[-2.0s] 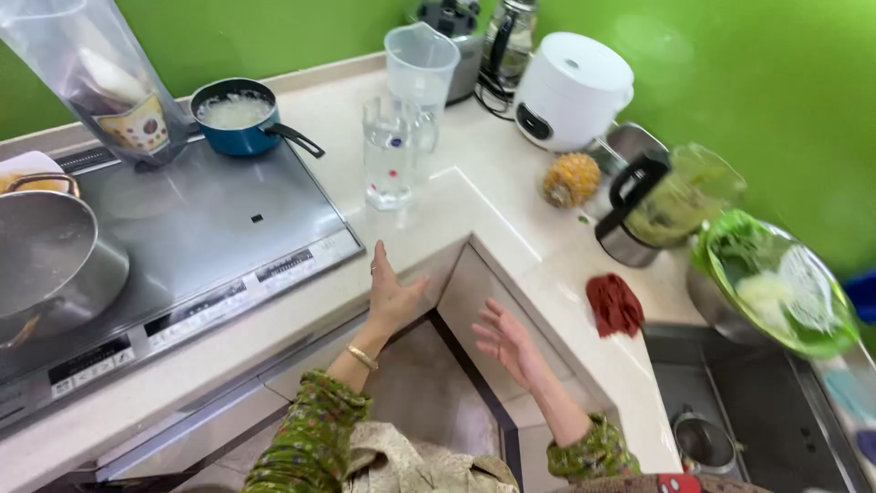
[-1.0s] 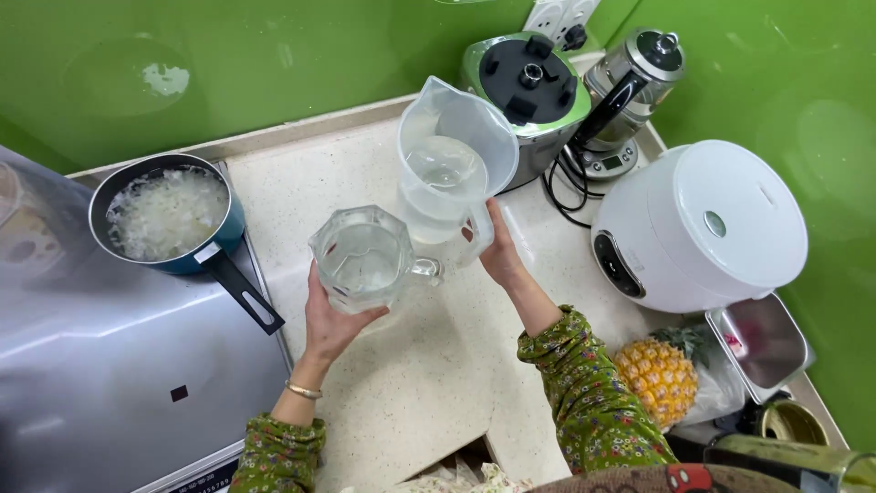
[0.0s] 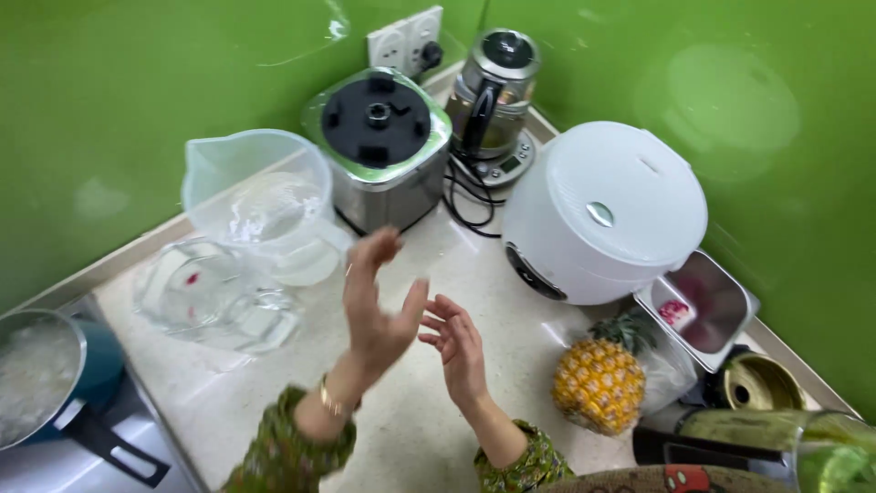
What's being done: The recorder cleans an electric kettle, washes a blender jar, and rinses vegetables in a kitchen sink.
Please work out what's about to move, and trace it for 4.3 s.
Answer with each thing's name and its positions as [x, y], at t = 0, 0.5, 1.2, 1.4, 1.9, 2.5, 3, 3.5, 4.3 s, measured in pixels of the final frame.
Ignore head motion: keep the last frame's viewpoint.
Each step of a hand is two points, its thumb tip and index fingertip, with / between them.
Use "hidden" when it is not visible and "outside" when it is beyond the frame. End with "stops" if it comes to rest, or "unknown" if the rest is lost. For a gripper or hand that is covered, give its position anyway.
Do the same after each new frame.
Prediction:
glass electric kettle with black handle: [490, 99] [484, 85] [531, 42] [489, 107] outside [9, 417] [51, 377] [85, 346] [135, 315]
round black and steel kettle lid: [506, 52] [491, 37] outside outside outside outside [59, 229] [116, 197] [187, 191]
left hand: [421, 280]/[390, 234] [486, 90]/[468, 87] [522, 15]/[497, 31] [440, 51]/[414, 75] outside outside outside/[15, 232] [68, 204]/outside [133, 181]/[78, 189]
right hand: [457, 315]/[439, 295] [512, 357]/[484, 345] [519, 360]/[491, 334] [536, 343]/[507, 284] [230, 489]/[171, 457] [222, 416]/[139, 443] [227, 415]/[135, 445] [241, 399]/[147, 433] [252, 390]/[153, 416]

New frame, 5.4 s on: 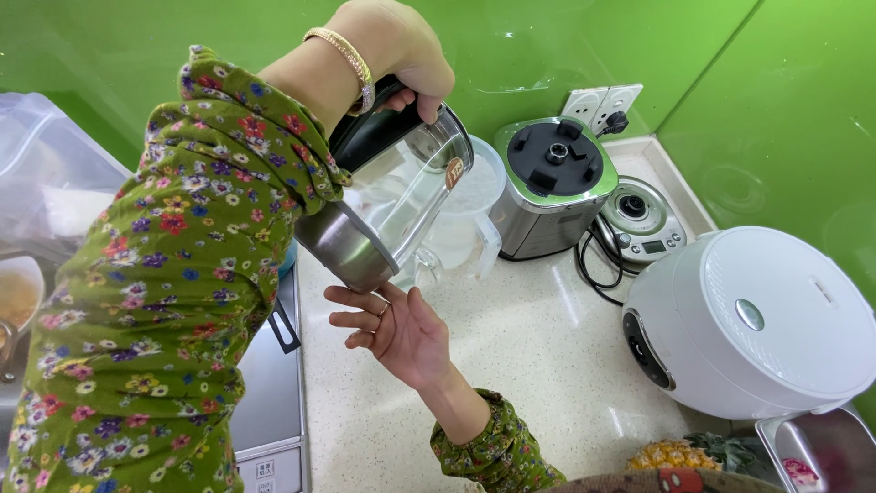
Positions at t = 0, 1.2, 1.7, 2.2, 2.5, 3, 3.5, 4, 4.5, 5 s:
glass electric kettle with black handle: [387, 194] [291, 268] [308, 267] [323, 254] [337, 255] [283, 323] [234, 385] [188, 444] [177, 439] [173, 429]
round black and steel kettle lid: [458, 137] [364, 190] [383, 195] [398, 179] [378, 176] [303, 264] [235, 343] [174, 414] [158, 433] [151, 421]
dark red cloth: hidden hidden hidden hidden hidden outside outside [335, 426] [308, 273] [333, 416]
left hand: [428, 118]/[401, 105] [324, 187]/[303, 187] [345, 187]/[311, 176] [358, 176]/[340, 168] [302, 219]/[270, 216] unknown
right hand: [418, 283]/[354, 273] [347, 369]/[289, 348] [352, 369]/[290, 350] [375, 353]/[314, 334] [398, 362]/[382, 320] [563, 481]/[572, 465] outside [367, 420]/[370, 394] [314, 270]/[320, 244] [346, 435]/[342, 405]

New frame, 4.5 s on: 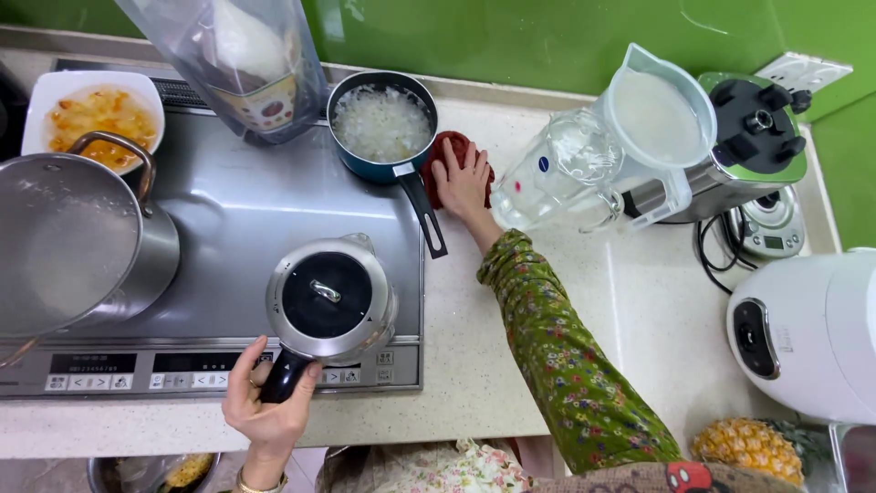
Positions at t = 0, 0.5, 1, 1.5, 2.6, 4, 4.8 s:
glass electric kettle with black handle: [335, 304] [358, 296] hidden hidden hidden [345, 319] [599, 298]
round black and steel kettle lid: [326, 294] [340, 283] hidden hidden hidden [329, 310] [632, 240]
dark red cloth: [456, 170] [474, 318] outside outside outside [472, 221] [621, 340]
left hand: [316, 364]/[264, 336] [440, 408]/[439, 396] outside outside outside [330, 384]/[307, 381] [569, 350]/[528, 338]
right hand: [438, 167]/[449, 140] [452, 335]/[454, 307] outside outside outside [447, 224]/[451, 195] [582, 338]/[589, 311]

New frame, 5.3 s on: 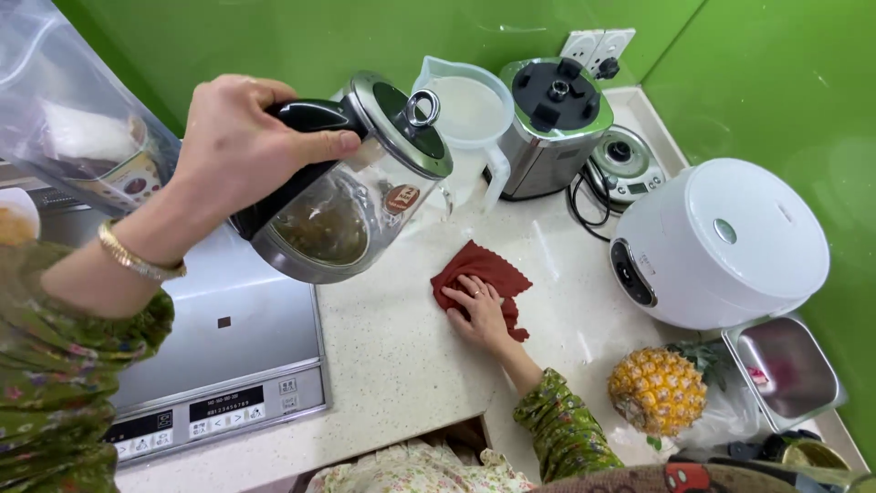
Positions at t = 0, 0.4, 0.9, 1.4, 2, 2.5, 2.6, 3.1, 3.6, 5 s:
glass electric kettle with black handle: [349, 185] [346, 87] [396, 60] [413, 57] [407, 48] [410, 27] [449, 51] outside outside outside
round black and steel kettle lid: [405, 123] [426, 36] [462, 47] [473, 58] [474, 40] [496, 9] [530, 36] outside outside hidden
left hand: [345, 140]/[319, 119] [400, 12]/outside [447, 26]/outside [465, 34]/outside [465, 25]/outside [465, 17]/outside [487, 52]/outside outside/[581, 475] outside outside
right hand: [451, 311]/[445, 289] [450, 300]/[446, 278] [494, 77]/[491, 47] [496, 83]/[491, 57] [503, 72]/[500, 41] [522, 40]/[543, 12] [550, 65]/[584, 31] outside outside unknown

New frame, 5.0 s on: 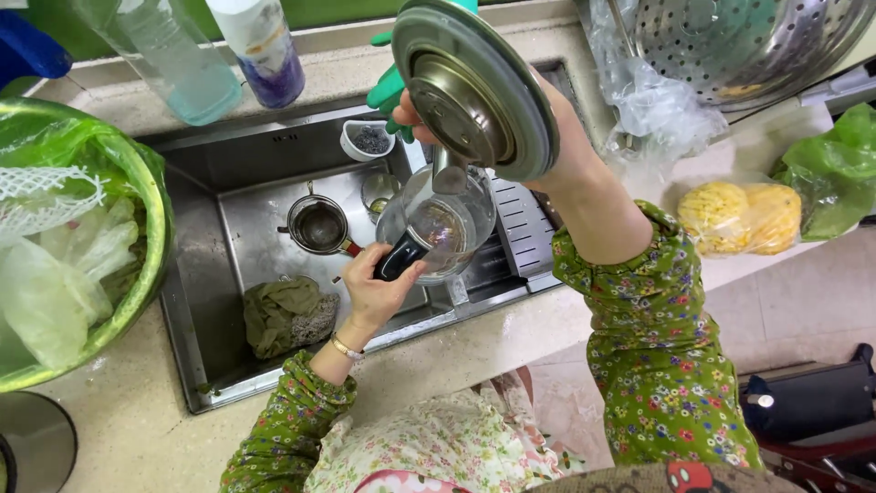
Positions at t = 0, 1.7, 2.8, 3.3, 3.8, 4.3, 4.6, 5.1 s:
glass electric kettle with black handle: [435, 226] [430, 228] [421, 230] [418, 228] [432, 231] [446, 216] [431, 231] [431, 228]
round black and steel kettle lid: [472, 89] [457, 341] stops
left hand: [423, 263]/[400, 256] [414, 272]/[404, 274] [404, 275]/[396, 275] [398, 273]/[391, 269] [416, 272]/[406, 267] [415, 271]/[408, 263] [411, 272]/[402, 269] [405, 276]/[398, 271]

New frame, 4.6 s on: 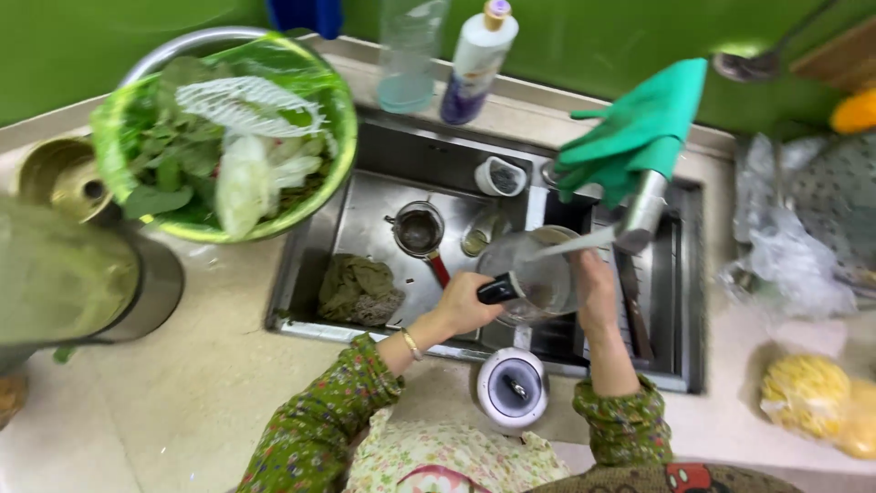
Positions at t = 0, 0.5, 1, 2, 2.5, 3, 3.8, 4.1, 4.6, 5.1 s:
glass electric kettle with black handle: [534, 278] [535, 275] [527, 271] [524, 266] [524, 269] [527, 270] [529, 273] [533, 272] [527, 270] [517, 264]
slotted steel drain tray: [637, 301] [637, 301] [637, 301] [637, 301] [637, 301] [637, 301] [637, 301] [637, 301] [623, 287] [616, 274]
knife with wooden handle: [634, 304] [634, 304] [634, 304] [634, 304] [634, 304] [634, 304] [634, 304] [634, 304] [630, 284] [628, 280]
left hand: [504, 304]/[495, 297] [495, 305]/[489, 298] [490, 300]/[487, 293] [477, 294]/[473, 289] [484, 295]/[477, 286] [485, 298]/[481, 290] [490, 300]/[484, 295] [504, 308]/[485, 301] [502, 299]/[486, 296] [488, 292]/[470, 291]
right hand: [589, 253]/[576, 236] [593, 257]/[564, 247] [590, 257]/[581, 236] [583, 254]/[575, 234] [584, 253]/[570, 234] [592, 254]/[565, 237] [598, 290]/[584, 267] [523, 377]/[552, 346] [604, 315]/[624, 299] [617, 322]/[634, 315]

